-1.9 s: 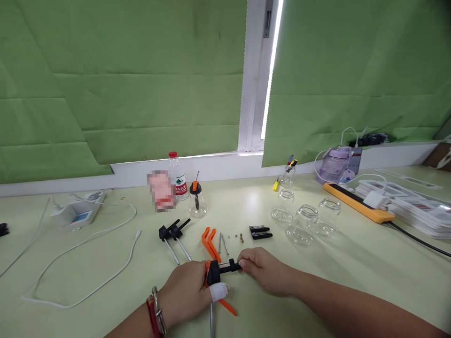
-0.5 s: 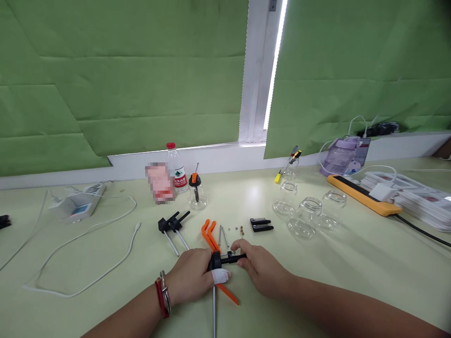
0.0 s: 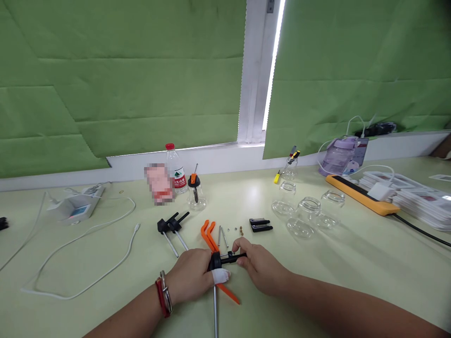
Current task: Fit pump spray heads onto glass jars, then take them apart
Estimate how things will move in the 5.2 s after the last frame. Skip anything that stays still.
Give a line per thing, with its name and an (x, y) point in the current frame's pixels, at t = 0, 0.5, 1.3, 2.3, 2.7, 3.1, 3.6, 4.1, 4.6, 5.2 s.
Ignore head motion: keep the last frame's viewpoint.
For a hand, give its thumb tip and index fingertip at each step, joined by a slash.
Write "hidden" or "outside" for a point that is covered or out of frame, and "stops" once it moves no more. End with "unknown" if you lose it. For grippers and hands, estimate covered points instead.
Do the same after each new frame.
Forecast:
black pump barrel: (237, 256) (239, 255) (239, 253) (240, 251) (245, 255) (249, 257) (247, 234) (267, 235) (252, 251) (265, 231)
small metal spring: hidden hidden hidden hidden hidden (240, 269) (234, 237) (244, 247) (240, 255) (262, 228)
orange trigger lever: (223, 287) (223, 286) (223, 284) (222, 284) (212, 292) (209, 299) stops
left hand: (227, 272)/(209, 274) (228, 270)/(210, 274) (228, 269)/(208, 275) (226, 267)/(209, 272) (214, 274)/(206, 272) (214, 279)/(207, 276) (213, 277)/(206, 274) stops
right hand: (242, 260)/(237, 255) (242, 258)/(237, 254) (241, 256)/(237, 251) (241, 255)/(237, 250) (245, 258)/(241, 258) (249, 264)/(246, 263) (244, 237)/(243, 238) (265, 241)/(263, 240) (252, 257)/(246, 260) (262, 235)/(259, 235)

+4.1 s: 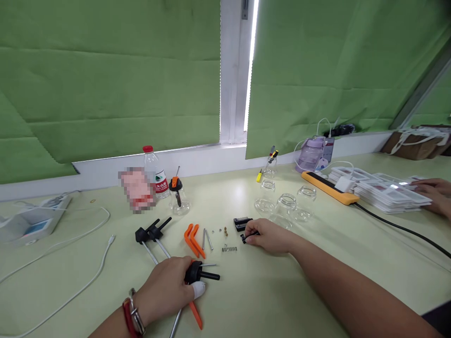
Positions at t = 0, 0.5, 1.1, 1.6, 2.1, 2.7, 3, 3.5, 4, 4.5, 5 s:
black pump head with metal spout: (194, 272) (194, 271) (194, 272) (194, 271) (194, 271) (194, 272) (195, 272) (195, 273) (203, 276) (217, 302) (209, 288)
black pump barrel: (249, 235) (235, 252) (247, 230) (242, 238) stops
small metal spring: (229, 249) (225, 257) (245, 228) (241, 235) (240, 233) (243, 233) (241, 231) (241, 231) (241, 231) (241, 231) hidden
metal piston rod: (209, 265) (210, 265) (210, 266) (209, 265) (209, 265) (210, 266) (209, 266) (209, 268) (209, 279) (219, 283) hidden
orange trigger lever: (193, 308) (193, 307) (193, 308) (193, 308) (193, 308) (193, 308) (193, 308) (193, 310) (190, 299) (202, 303) (196, 286)
tiny silver nut: hidden (226, 245) (226, 245) (226, 245) (226, 245) (226, 245) (225, 244) (220, 233) (219, 235) (219, 235) hidden
left hand: (197, 283)/(189, 283) (198, 282)/(190, 282) (198, 282)/(190, 282) (197, 283)/(189, 284) (198, 282)/(189, 282) (197, 284)/(190, 283) (198, 284)/(191, 282) (197, 287)/(191, 283) (201, 287)/(201, 284) (209, 323)/(219, 309) (200, 302)/(210, 291)
right hand: (248, 240)/(247, 239) (237, 257)/(231, 262) (246, 235)/(243, 234) (241, 244)/(245, 242) (243, 239)/(246, 238) (246, 238)/(245, 237) (234, 250)/(231, 250) (228, 249)/(221, 235) (217, 279)/(219, 286) (214, 271)/(223, 275) (208, 254)/(214, 255)

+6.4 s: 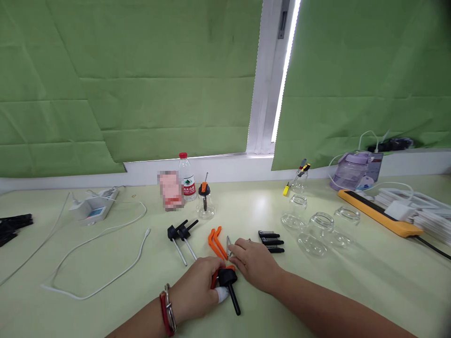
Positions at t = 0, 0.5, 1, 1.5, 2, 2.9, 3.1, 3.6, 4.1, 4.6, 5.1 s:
black pump head with metal spout: (228, 277) (228, 278) (226, 269) (236, 257) (251, 233) (249, 234) (248, 235) (227, 266) (159, 227) (162, 232) (162, 233)
orange trigger lever: (214, 279) (214, 279) (213, 279) (223, 272) (203, 240) (208, 246) (209, 242) stops
left hand: (221, 291)/(224, 284) (221, 291)/(224, 285) (227, 285)/(230, 273) (234, 277)/(238, 264) (209, 237)/(207, 232) (209, 241)/(208, 242) (208, 239)/(213, 231) (232, 280)/(240, 251) (165, 222)/(156, 228) (166, 225)/(160, 234) (205, 200)/(199, 181)
right hand: (232, 257)/(232, 256) (233, 258)/(235, 263) (235, 256)/(230, 261) (235, 260)/(235, 255) (252, 233)/(251, 230) (248, 236)/(249, 232) (247, 236)/(247, 234) (234, 278)/(226, 252) (233, 278)/(226, 258) (232, 298)/(223, 277) (235, 304)/(225, 285)

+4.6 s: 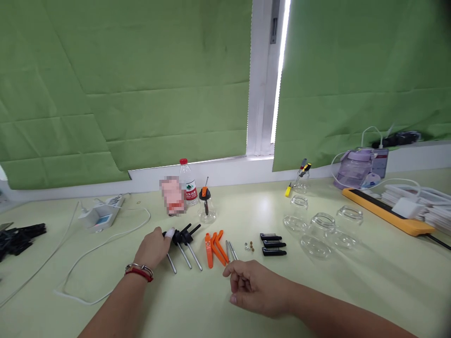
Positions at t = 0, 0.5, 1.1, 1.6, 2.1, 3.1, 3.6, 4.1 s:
black pump head with orange trigger: (204, 193) (204, 193) (204, 188) (215, 267) stops
clear glass jar: (206, 211) (206, 211) (215, 206) (216, 316) (212, 317) stops
small brass nozzle tip: (208, 177) (208, 177) (211, 159) (254, 254) (252, 269) (253, 264) stops
left hand: (169, 230)/(164, 239) (205, 204)/(200, 186) (210, 187)/(204, 175) (227, 263)/(227, 259) (226, 267)/(227, 265) (224, 266)/(225, 264) stops
right hand: (233, 302)/(224, 280) (235, 307)/(226, 288) (240, 292)/(235, 290) (255, 244)/(258, 273) (250, 266)/(258, 278) (251, 258)/(257, 267) (252, 256)/(258, 268) (253, 261)/(255, 265)

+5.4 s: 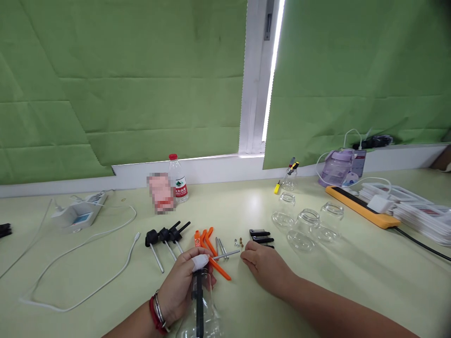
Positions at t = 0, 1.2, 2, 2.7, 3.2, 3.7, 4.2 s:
black pump head with orange trigger: (200, 264) (200, 264) (199, 264) (197, 265) (202, 273) (197, 270) (197, 271)
clear glass jar: (200, 311) (199, 312) (199, 311) (231, 277) (237, 275) (233, 266) (234, 268)
left hand: (210, 258)/(211, 257) (210, 258)/(211, 257) (209, 256)/(210, 257) (207, 251)/(211, 250) (212, 250)/(211, 262) (204, 243)/(206, 262) (206, 244)/(208, 261)

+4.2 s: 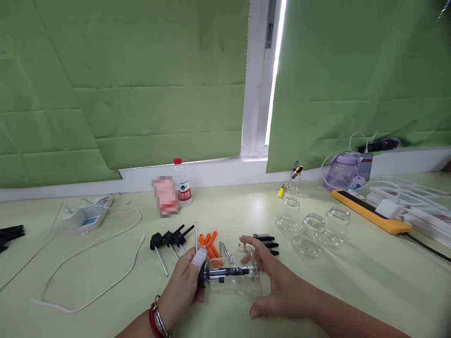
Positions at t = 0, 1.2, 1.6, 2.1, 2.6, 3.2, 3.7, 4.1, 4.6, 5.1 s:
black pump head with orange trigger: (202, 274) (193, 262) (192, 264) (193, 263) (195, 265) (207, 291) (217, 273) (215, 273) (215, 277) (221, 274)
clear glass jar: (238, 272) (258, 237) (338, 240) (345, 259) (329, 242) stops
left hand: (210, 247)/(212, 265) (194, 239)/(196, 258) (195, 239)/(196, 260) (195, 243)/(194, 258) (197, 244)/(196, 258) (208, 261)/(214, 278) (226, 293)/(221, 288) (223, 287)/(209, 292) (226, 293)/(203, 296) (232, 286)/(211, 292)
right hand: (253, 309)/(243, 242) (273, 244)/(262, 234) (321, 255)/(345, 228) (331, 269)/(347, 251) (319, 250)/(348, 232) (251, 304)/(228, 287) (241, 271)/(244, 286) (245, 271)/(245, 282) (246, 277)/(243, 283) (250, 273)/(238, 258)

